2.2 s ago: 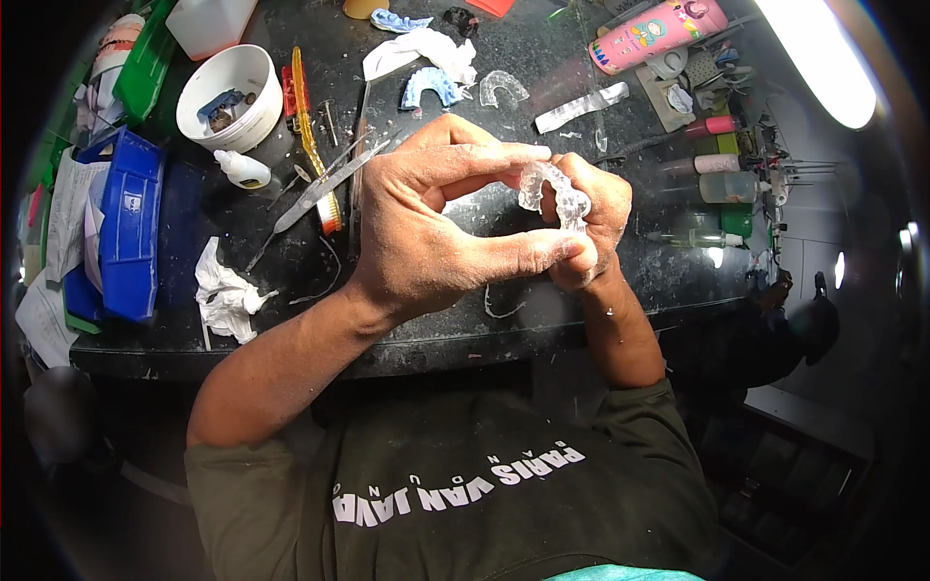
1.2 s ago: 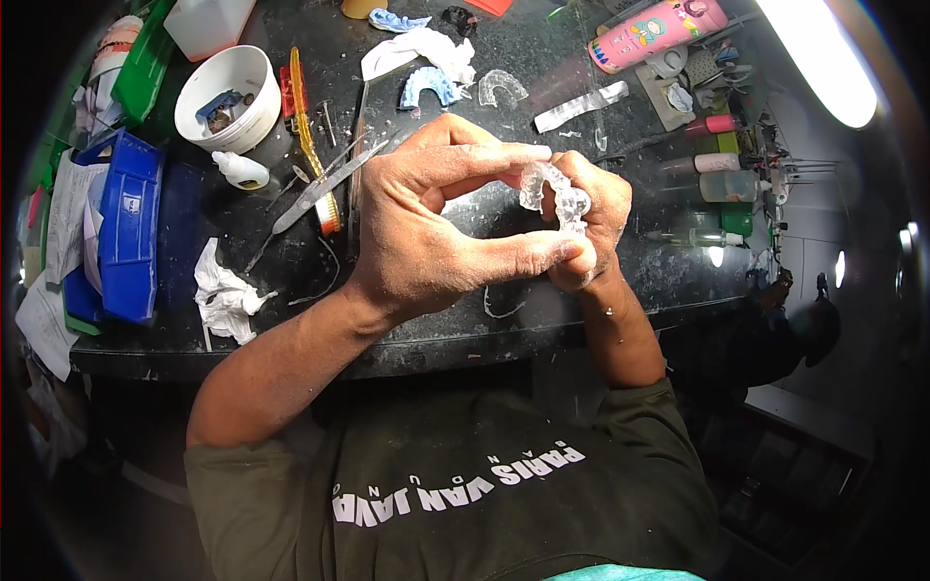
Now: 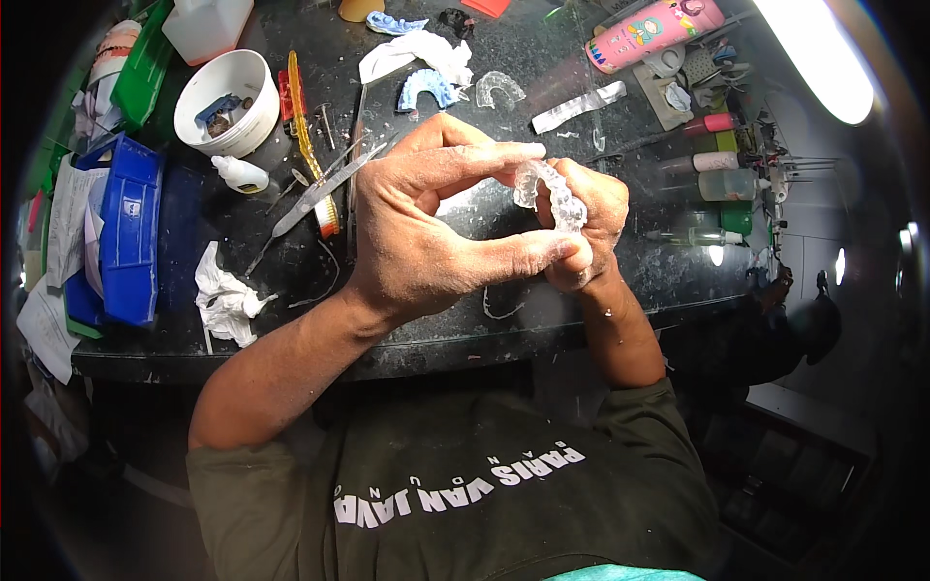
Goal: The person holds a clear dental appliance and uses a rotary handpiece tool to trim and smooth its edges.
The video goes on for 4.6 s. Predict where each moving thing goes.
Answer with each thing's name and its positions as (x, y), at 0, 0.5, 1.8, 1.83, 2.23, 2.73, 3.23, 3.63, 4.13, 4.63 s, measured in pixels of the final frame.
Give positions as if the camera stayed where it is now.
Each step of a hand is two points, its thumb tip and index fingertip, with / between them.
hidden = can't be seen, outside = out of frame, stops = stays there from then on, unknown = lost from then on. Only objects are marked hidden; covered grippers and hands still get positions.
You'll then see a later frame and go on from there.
clear dental aligner: (552, 182) (555, 184) (519, 182) (519, 183) (530, 176) (537, 173) (558, 203) stops
rotary handpiece tool: (574, 212) (577, 208) (622, 212) (622, 210) (649, 181) (612, 175) (587, 215) stops
left hand: (532, 248)/(532, 158) (535, 250)/(534, 160) (497, 192)/(505, 168) (498, 192)/(506, 169) (509, 183)/(503, 153) (515, 182)/(502, 153) (532, 208)/(529, 175) (532, 211)/(529, 178) (542, 208)/(535, 181) (542, 206)/(534, 184)
right hand: (551, 262)/(551, 208) (553, 265)/(549, 204) (550, 208)/(551, 189) (550, 208)/(551, 194) (599, 169)/(597, 173) (584, 188)/(578, 195) (538, 267)/(556, 218) (536, 269)/(557, 222) stops

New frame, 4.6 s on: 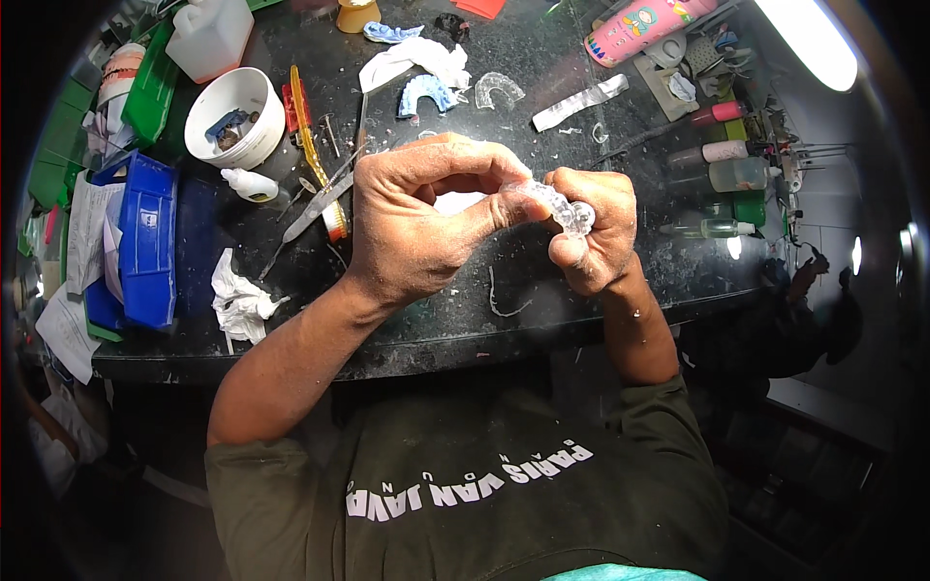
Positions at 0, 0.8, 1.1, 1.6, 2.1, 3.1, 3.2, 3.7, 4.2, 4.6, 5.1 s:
right hand: (535, 264)/(561, 221) (540, 251)/(563, 221) (543, 252)/(564, 221) (540, 248)/(566, 221) (536, 240)/(567, 222) (544, 265)/(565, 220) (541, 263)/(566, 221) (540, 247)/(569, 222) unknown

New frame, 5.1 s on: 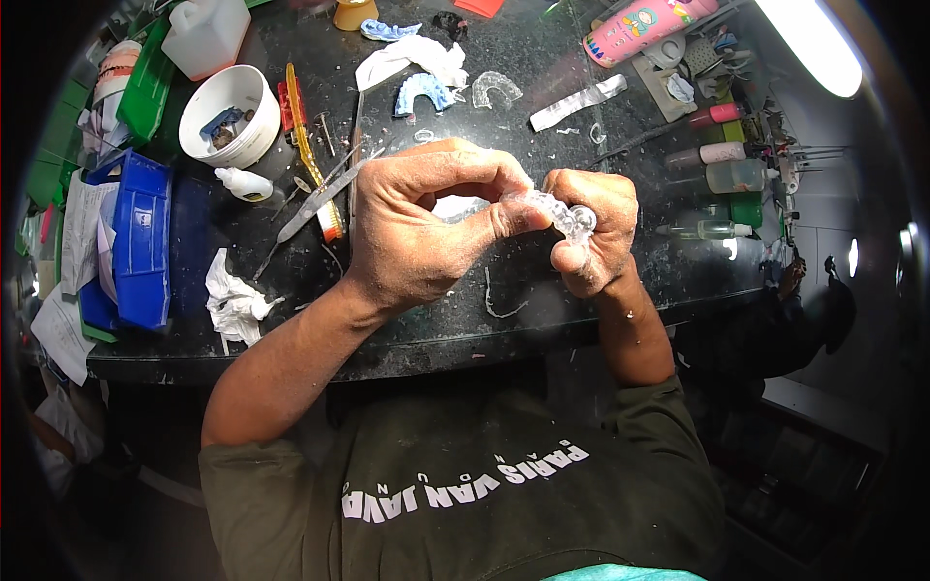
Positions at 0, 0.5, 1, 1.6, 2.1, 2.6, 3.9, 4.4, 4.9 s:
clear dental aligner: (554, 208) (557, 207) (551, 212) (556, 206) (553, 198) (550, 197) (553, 213) (545, 190) (532, 191)
left hand: (538, 216)/(526, 193) (527, 224)/(520, 192) (539, 223)/(527, 196) (529, 221)/(520, 192) (527, 217)/(521, 192) (523, 216)/(516, 188) (539, 221)/(529, 197) (529, 220)/(527, 187) (515, 214)/(522, 180)

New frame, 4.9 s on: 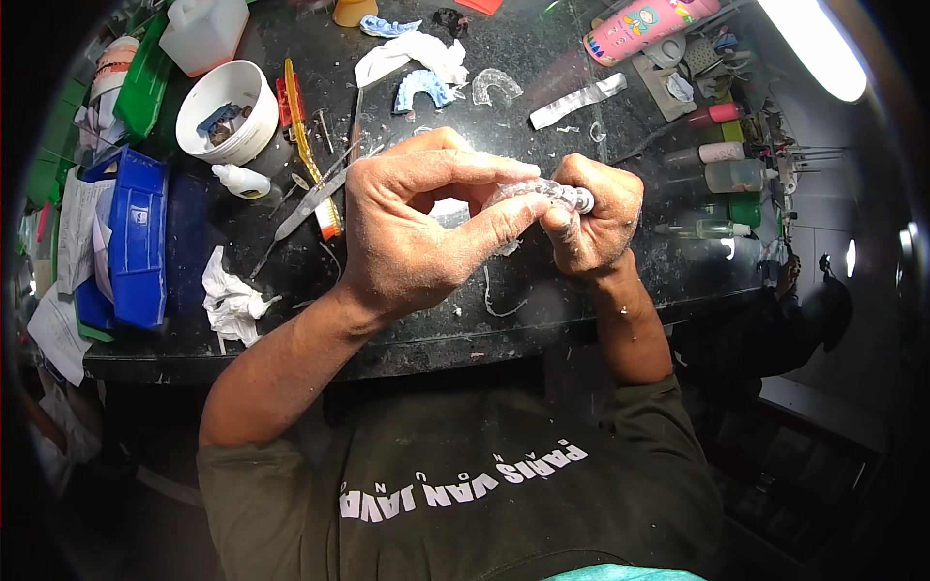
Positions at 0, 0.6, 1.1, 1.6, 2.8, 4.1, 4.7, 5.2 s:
clear dental aligner: (533, 189) (547, 206) (555, 225) (557, 224) hidden (537, 203) (538, 200) (550, 215)
rotary handpiece tool: (580, 200) (587, 211) (579, 222) (579, 223) (579, 226) (585, 217) stops
left hand: (516, 212)/(523, 178) (525, 221)/(538, 182) (526, 233)/(551, 206) (525, 233)/(550, 206) unknown
right hand: (521, 212)/(567, 206) (528, 235)/(569, 214) (531, 286)/(564, 227) (532, 287)/(564, 228) (552, 284)/(564, 228) (523, 238)/(571, 220) (526, 226)/(574, 214) (529, 241)/(573, 219)

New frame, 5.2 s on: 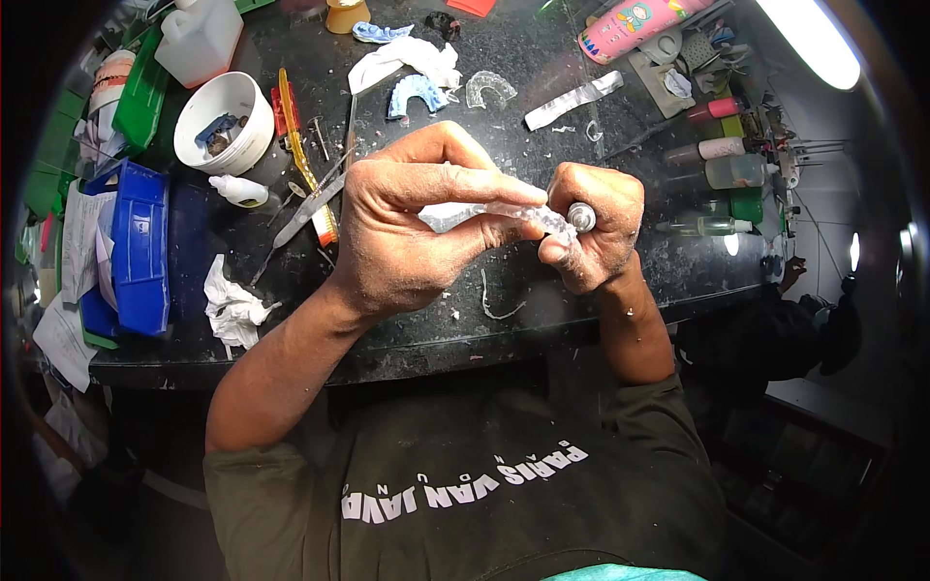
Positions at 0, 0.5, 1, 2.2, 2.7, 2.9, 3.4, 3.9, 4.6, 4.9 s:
clear dental aligner: (541, 216) (547, 236) (547, 231) (507, 204) (522, 172) (515, 177) (541, 195) (565, 230) stops
rotary handpiece tool: (581, 218) (572, 229) (578, 235) (620, 204) (614, 204) (605, 207) (595, 198) (577, 210) stops
left hand: (513, 231)/(531, 194) (517, 253)/(540, 216) (519, 248)/(538, 211) (474, 195)/(500, 179) (508, 208)/(510, 140) (508, 212)/(511, 138) (532, 247)/(519, 164) (542, 272)/(547, 201) stops
right hand: (522, 244)/(567, 220) (546, 291)/(560, 229) (525, 279)/(565, 234) (538, 208)/(552, 201) (543, 194)/(549, 193) (533, 200)/(539, 199) (570, 208)/(565, 203) (580, 278)/(553, 207) (584, 278)/(558, 214) (583, 280)/(557, 217)

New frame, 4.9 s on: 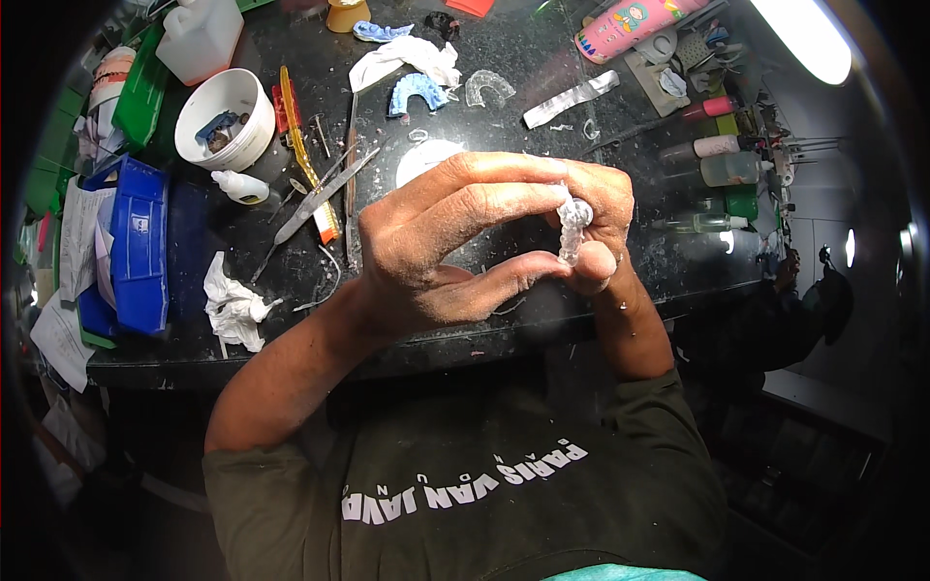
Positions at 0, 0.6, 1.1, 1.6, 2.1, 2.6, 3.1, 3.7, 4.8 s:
clear dental aligner: (570, 227) (570, 226) (570, 226) (568, 216) (566, 215) (564, 214) (561, 210) (560, 210) (508, 185)
right hand: (586, 272)/(558, 213) (572, 268)/(555, 213) (580, 272)/(563, 217) (587, 279)/(560, 219) (570, 281)/(560, 217) (578, 281)/(559, 224) (569, 275)/(555, 213) (572, 274)/(558, 221) (525, 183)/(539, 176)

